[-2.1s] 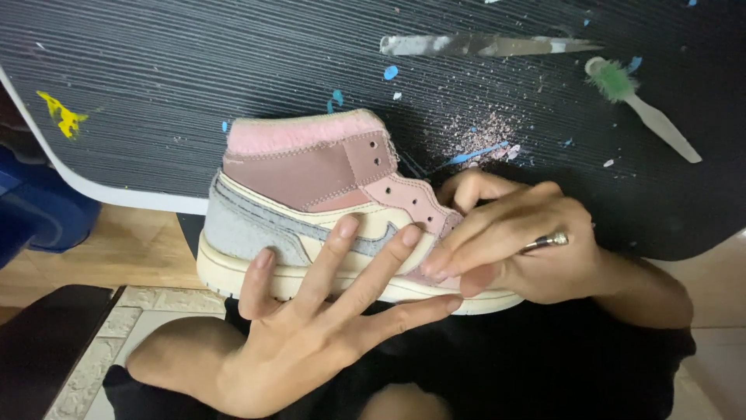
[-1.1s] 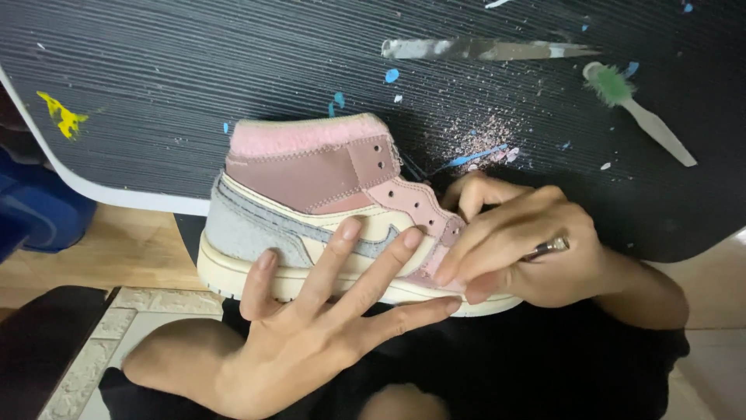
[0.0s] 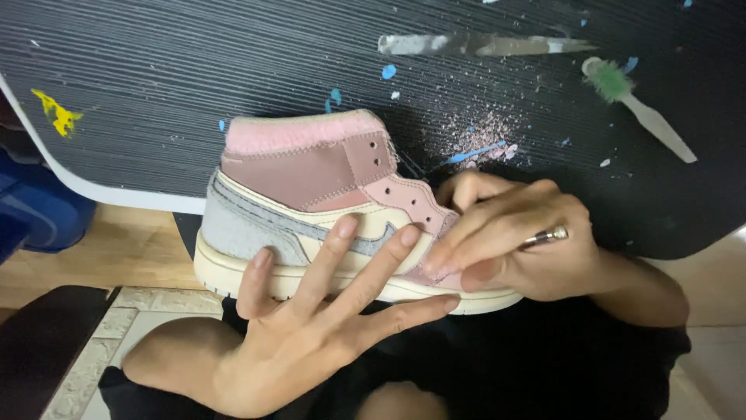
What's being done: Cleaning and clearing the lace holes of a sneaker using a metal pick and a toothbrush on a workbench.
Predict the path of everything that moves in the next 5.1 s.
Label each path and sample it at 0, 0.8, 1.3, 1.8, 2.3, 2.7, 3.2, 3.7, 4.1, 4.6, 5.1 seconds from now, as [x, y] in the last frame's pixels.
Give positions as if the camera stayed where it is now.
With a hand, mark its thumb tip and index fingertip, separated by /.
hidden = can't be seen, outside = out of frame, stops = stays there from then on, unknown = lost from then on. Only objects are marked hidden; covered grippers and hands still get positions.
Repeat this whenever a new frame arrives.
thin metal pick: [530, 241] [528, 241] [530, 240] [528, 248] [532, 250] [528, 262] [522, 260] [537, 268] [510, 262] [512, 271] [510, 281]
left hand: [449, 313]/[468, 294] [452, 311]/[463, 291] [457, 312]/[454, 263] [452, 311]/[462, 296] [452, 320]/[448, 262] [447, 314]/[463, 302] [457, 306]/[464, 296] [443, 315]/[463, 300] [442, 315]/[464, 301] [446, 314]/[461, 295] [436, 315]/[460, 296]
right hand: [460, 287]/[446, 273] [462, 284]/[441, 273] [459, 288]/[446, 274] [460, 294]/[440, 282] [457, 308]/[446, 288] [452, 311]/[441, 286] [453, 306]/[432, 285] [475, 322]/[440, 287] [463, 287]/[463, 272] [464, 292]/[473, 288] [462, 294]/[480, 293]

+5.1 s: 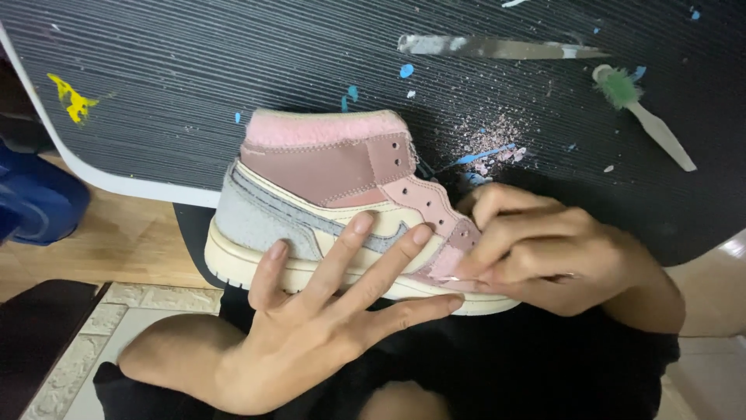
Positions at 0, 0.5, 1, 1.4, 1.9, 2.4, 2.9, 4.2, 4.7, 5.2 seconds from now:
thin metal pick: [525, 278] [525, 278] [525, 276] [523, 274] [523, 278] [524, 282] hidden [514, 301] [509, 300] [507, 306]
right hand: [476, 290]/[494, 289] [474, 289]/[491, 289] [464, 279]/[492, 279] [460, 284]/[481, 281] [464, 284]/[491, 281] [477, 275]/[494, 281] [468, 308]/[467, 298] [482, 297]/[500, 298] [477, 296]/[489, 292] [478, 307]/[490, 303]

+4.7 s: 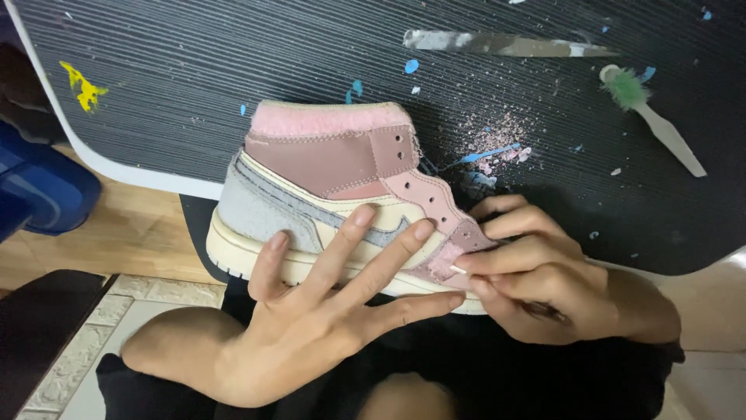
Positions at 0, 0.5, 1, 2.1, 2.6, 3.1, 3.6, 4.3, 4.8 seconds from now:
thin metal pick: [513, 297] [511, 304] [512, 312] [510, 309] [514, 314] [520, 298] [519, 300] [518, 320] [528, 308]
right hand: [481, 294]/[493, 289] [481, 305]/[493, 300] [478, 314]/[481, 302] [469, 300]/[475, 291] [475, 307]/[484, 299] [488, 284]/[505, 286] [486, 285]/[503, 289] [479, 315]/[485, 307] [496, 296]/[505, 295]

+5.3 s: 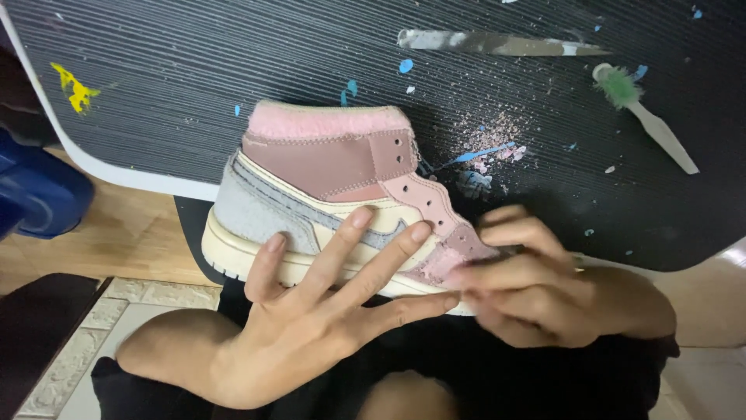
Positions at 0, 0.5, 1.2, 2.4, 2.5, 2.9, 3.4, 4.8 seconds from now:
pink, cream and grey high-top sneaker: [351, 205] [351, 205] [350, 206] [352, 203] [353, 204] [349, 205] [364, 215] [358, 221]
thin metal pick: [515, 318] hidden hidden [522, 306] [523, 306] [527, 303] [518, 177] [518, 177]
white toothbrush with green bristles: [646, 117] [646, 117] [646, 117] [646, 117] [646, 117] [646, 117] [646, 117] [508, 274]
left hand: [441, 311]/[467, 285] [442, 312]/[470, 291] [442, 314]/[467, 290] [434, 309]/[468, 285] [434, 307]/[468, 283] [428, 302]/[460, 276] [364, 289]/[413, 238] [365, 286]/[388, 280]
right hand: [484, 315]/[477, 298] [473, 313]/[470, 299] [475, 313]/[464, 305] [491, 299]/[485, 290] [488, 312]/[490, 310] [497, 296]/[506, 290] [485, 208]/[547, 152] [533, 290]/[535, 294]

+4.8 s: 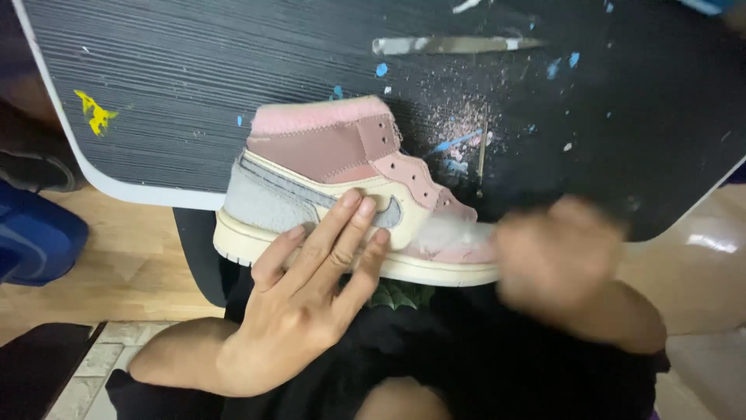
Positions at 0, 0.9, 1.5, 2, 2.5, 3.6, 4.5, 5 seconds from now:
thin metal pick: [481, 157] [481, 157] [481, 157] [481, 157] [481, 157] [557, 259] [506, 281] [497, 276]
white toothbrush with green bristles: [485, 239] [484, 243] [530, 209] [493, 253] [623, 132] [613, 137] stops
left hand: [360, 250]/[379, 244] [345, 251]/[352, 278] [354, 249]/[355, 281] [352, 246]/[355, 280] [389, 244]/[412, 244] [360, 252]/[401, 218] [354, 250]/[392, 208] [348, 249]/[389, 206]
right hand: [508, 251]/[512, 258] [511, 258]/[513, 257] [551, 197]/[567, 244] [498, 250]/[499, 256] [608, 150]/[638, 135] [511, 258]/[474, 258] [443, 272]/[440, 256] [430, 269]/[440, 260]

